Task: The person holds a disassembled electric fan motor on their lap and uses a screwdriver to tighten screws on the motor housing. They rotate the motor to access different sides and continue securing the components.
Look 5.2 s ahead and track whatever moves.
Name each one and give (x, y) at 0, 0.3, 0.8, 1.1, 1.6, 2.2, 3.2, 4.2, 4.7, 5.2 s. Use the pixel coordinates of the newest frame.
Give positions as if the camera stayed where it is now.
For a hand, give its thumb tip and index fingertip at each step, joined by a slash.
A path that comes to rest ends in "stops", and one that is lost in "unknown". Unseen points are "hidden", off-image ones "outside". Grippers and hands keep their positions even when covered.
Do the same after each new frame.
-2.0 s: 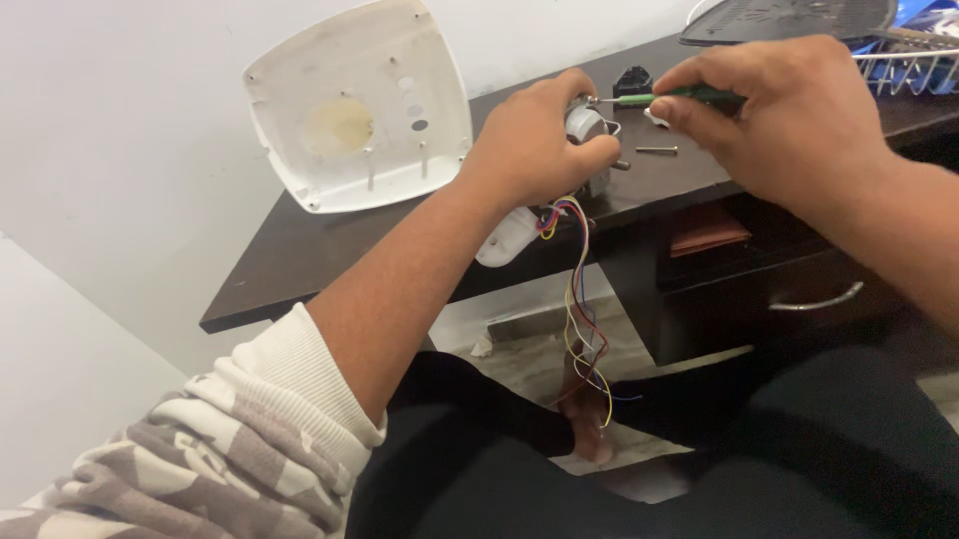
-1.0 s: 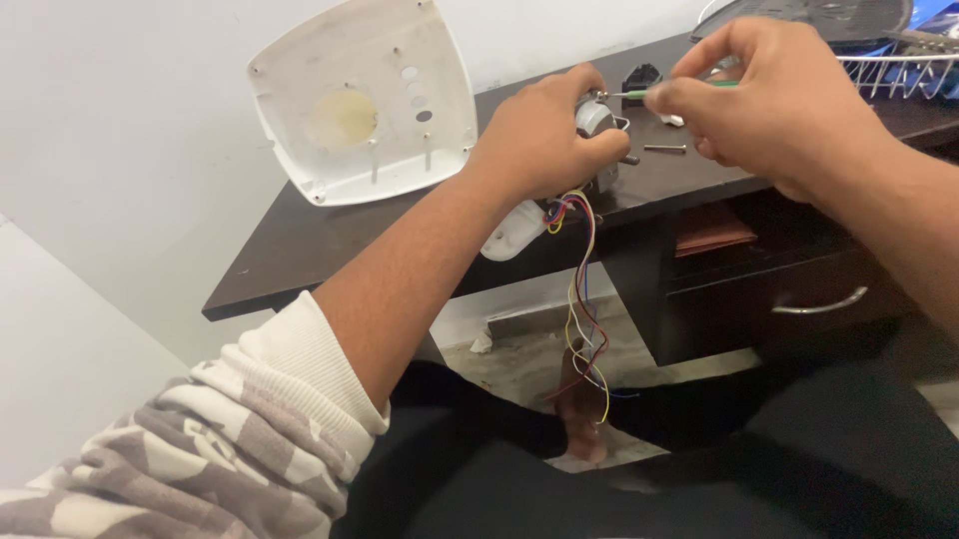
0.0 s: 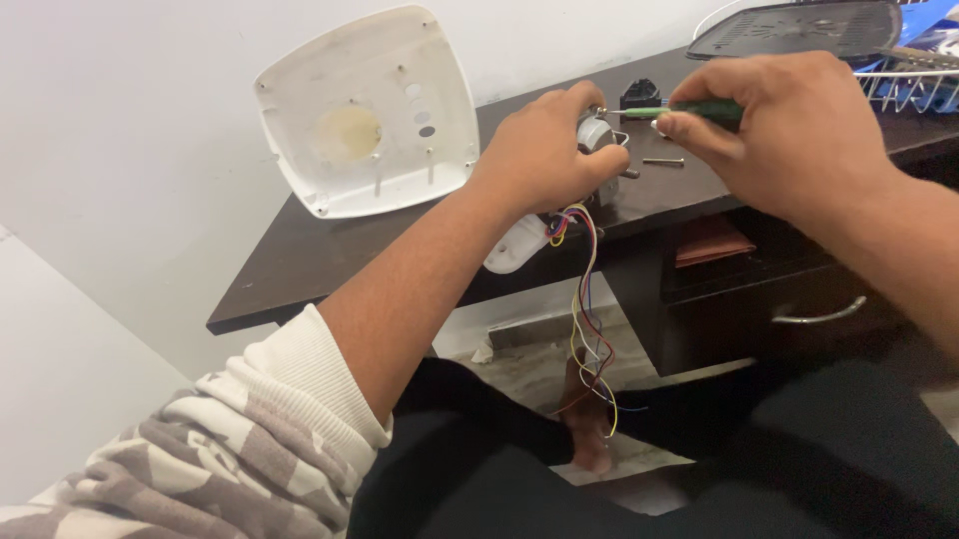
right hand: (666, 122)/(688, 107) (652, 118)/(673, 126) (663, 89)/(681, 119) (664, 120)/(683, 108) (664, 114)/(688, 97) (664, 127)/(696, 104) (670, 105)/(682, 124) (667, 117)/(683, 100) (657, 112)/(691, 120) (664, 106)/(689, 97)

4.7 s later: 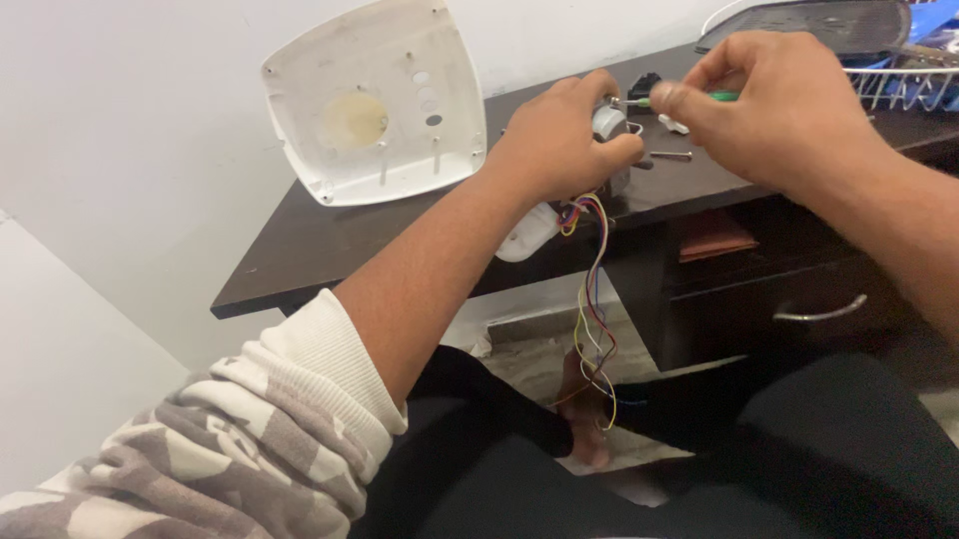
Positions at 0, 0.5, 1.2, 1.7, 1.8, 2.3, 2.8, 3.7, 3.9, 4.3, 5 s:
green screwdriver: (686, 99) (690, 99) (687, 95) (687, 102) (684, 102) (683, 101) (685, 99) (675, 109) (689, 105) (680, 102) (650, 119)
right hand: (670, 104)/(703, 114) (678, 97)/(703, 90) (682, 89)/(712, 90) (674, 101)/(708, 98) (672, 95)/(701, 106) (680, 107)/(708, 112) (680, 107)/(704, 93) (667, 91)/(669, 125) (663, 107)/(678, 95) (659, 74)/(658, 121) (656, 104)/(650, 143)

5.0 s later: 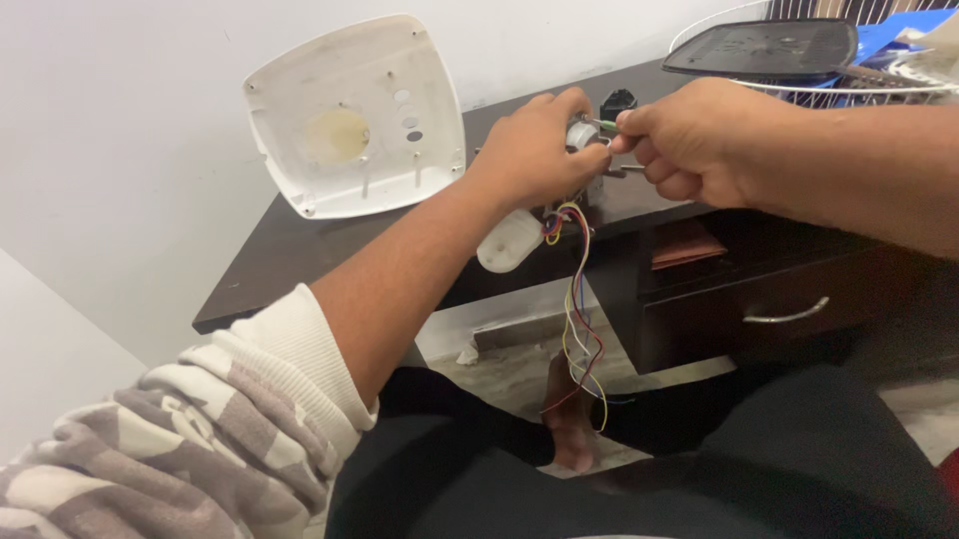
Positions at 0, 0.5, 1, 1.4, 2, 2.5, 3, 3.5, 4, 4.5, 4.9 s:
metal fan motor with wires and white bracket: (581, 153) (527, 146) (577, 347) (582, 394) (602, 406) (601, 413) (582, 407) (584, 402) (577, 406) stops
green screwdriver: (617, 129) (627, 118) (581, 195) (601, 194) stops
long metal screw: (632, 168) (632, 168) (632, 168) (632, 168) (665, 168) (683, 154) (659, 240) (625, 366) (602, 373) (597, 363) (593, 368)
left hand: (599, 153)/(580, 117) (506, 84)/(523, 91) (548, 294)/(572, 292) (561, 349)/(588, 348) (567, 369)/(608, 357) (563, 353)/(604, 362) (554, 318)/(579, 353) (580, 339)/(565, 355) (574, 346)/(604, 359) (574, 353)/(603, 359) (566, 349)/(597, 355)
right hand: (625, 114)/(620, 151) (654, 131)/(654, 124) (585, 193)/(601, 178) (692, 167)/(701, 155) (694, 162)/(712, 158) (713, 152)/(724, 155) (704, 277)/(708, 282) (663, 356)/(672, 335) (633, 386)/(628, 356) (623, 381)/(620, 353) (626, 392)/(616, 366)

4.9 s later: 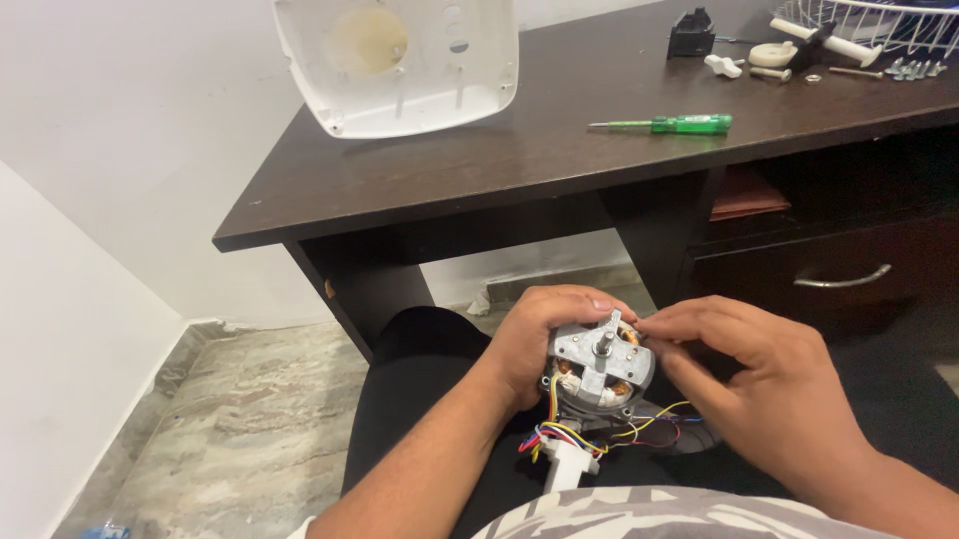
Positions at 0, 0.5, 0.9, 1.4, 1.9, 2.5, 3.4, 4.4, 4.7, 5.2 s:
metal fan motor with wires and white bracket: (599, 367) (592, 359) (619, 288) (597, 126) (591, 155) (586, 150) (542, 150) (543, 151) (551, 156) (556, 166)
green screwdriver: (668, 124) (668, 124) (668, 124) (668, 124) (668, 124) (668, 124) (668, 124) outside outside outside
long metal screw: (641, 332) (633, 327) hidden hidden hidden hidden (572, 98) (573, 100) (583, 104) (585, 118)
left hand: (596, 308)/(629, 317) (586, 306)/(617, 311) (598, 208)/(617, 218) (536, 14)/(550, 14) (503, 30)/(514, 116) (647, 235)/(498, 85) (602, 191)/(518, 124) (601, 190)/(522, 130) (614, 191)/(529, 130) (611, 201)/(535, 145)
right hand: (662, 359)/(652, 330) (642, 312)/(620, 336) (650, 226)/(617, 274) (640, 59)/(595, 107) (619, 99)/(588, 146) (615, 95)/(581, 135) (659, 114)/(705, 76) outside outside outside

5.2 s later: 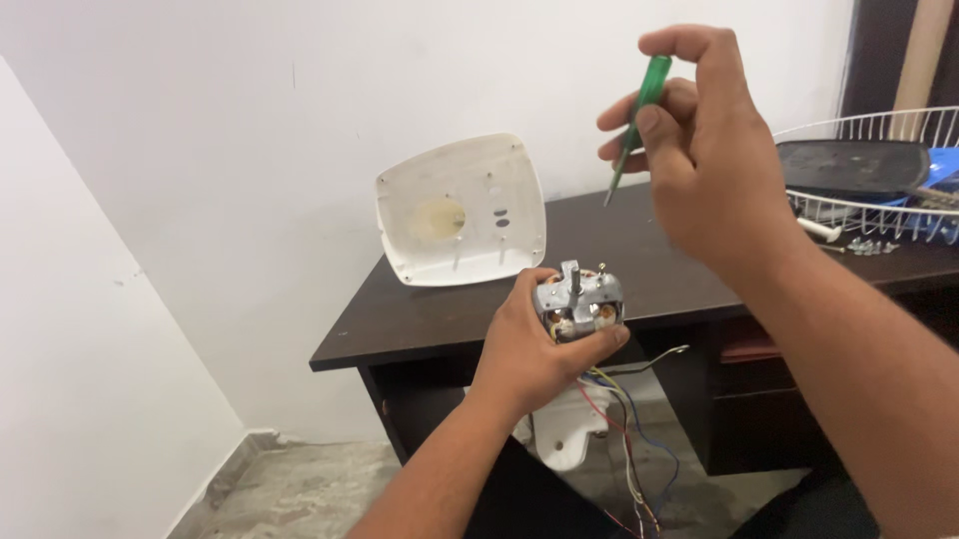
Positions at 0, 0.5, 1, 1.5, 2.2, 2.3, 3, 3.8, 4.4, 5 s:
green screwdriver: (638, 123) (624, 197) (621, 199) (614, 205) (603, 215) (595, 218) stops
left hand: (621, 336)/(565, 286) (626, 342)/(565, 289) (627, 343)/(566, 294) (629, 345)/(566, 294) (630, 346)/(570, 297) (627, 345)/(570, 299) (626, 343)/(572, 302) (626, 341)/(568, 298) (631, 344)/(572, 298) (629, 347)/(574, 304)
right hand: (646, 106)/(643, 49) (638, 189)/(625, 153) (629, 189)/(620, 152) (614, 198)/(613, 155) (590, 211)/(582, 173) (587, 200)/(567, 173) (569, 207)/(572, 182) (595, 200)/(586, 169) (583, 199)/(611, 180) (585, 202)/(579, 182)

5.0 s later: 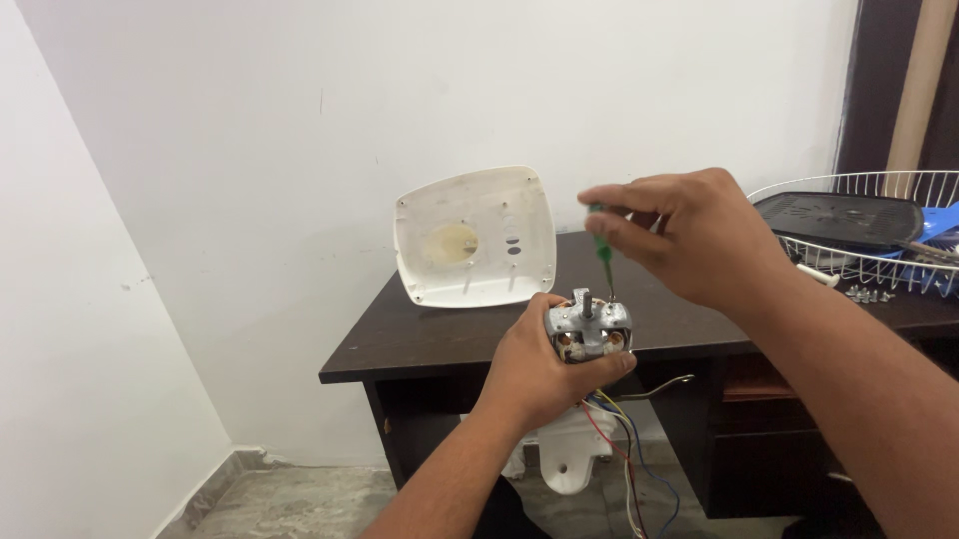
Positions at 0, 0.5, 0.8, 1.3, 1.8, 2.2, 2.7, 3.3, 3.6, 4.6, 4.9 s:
right hand: (595, 229)/(590, 211) (603, 227)/(601, 205) (613, 225)/(587, 198) (607, 223)/(591, 194) (608, 224)/(588, 195) (615, 212)/(583, 190) (599, 224)/(570, 201) (610, 229)/(606, 209) (626, 210)/(602, 202) (608, 224)/(589, 193) (603, 224)/(597, 214)

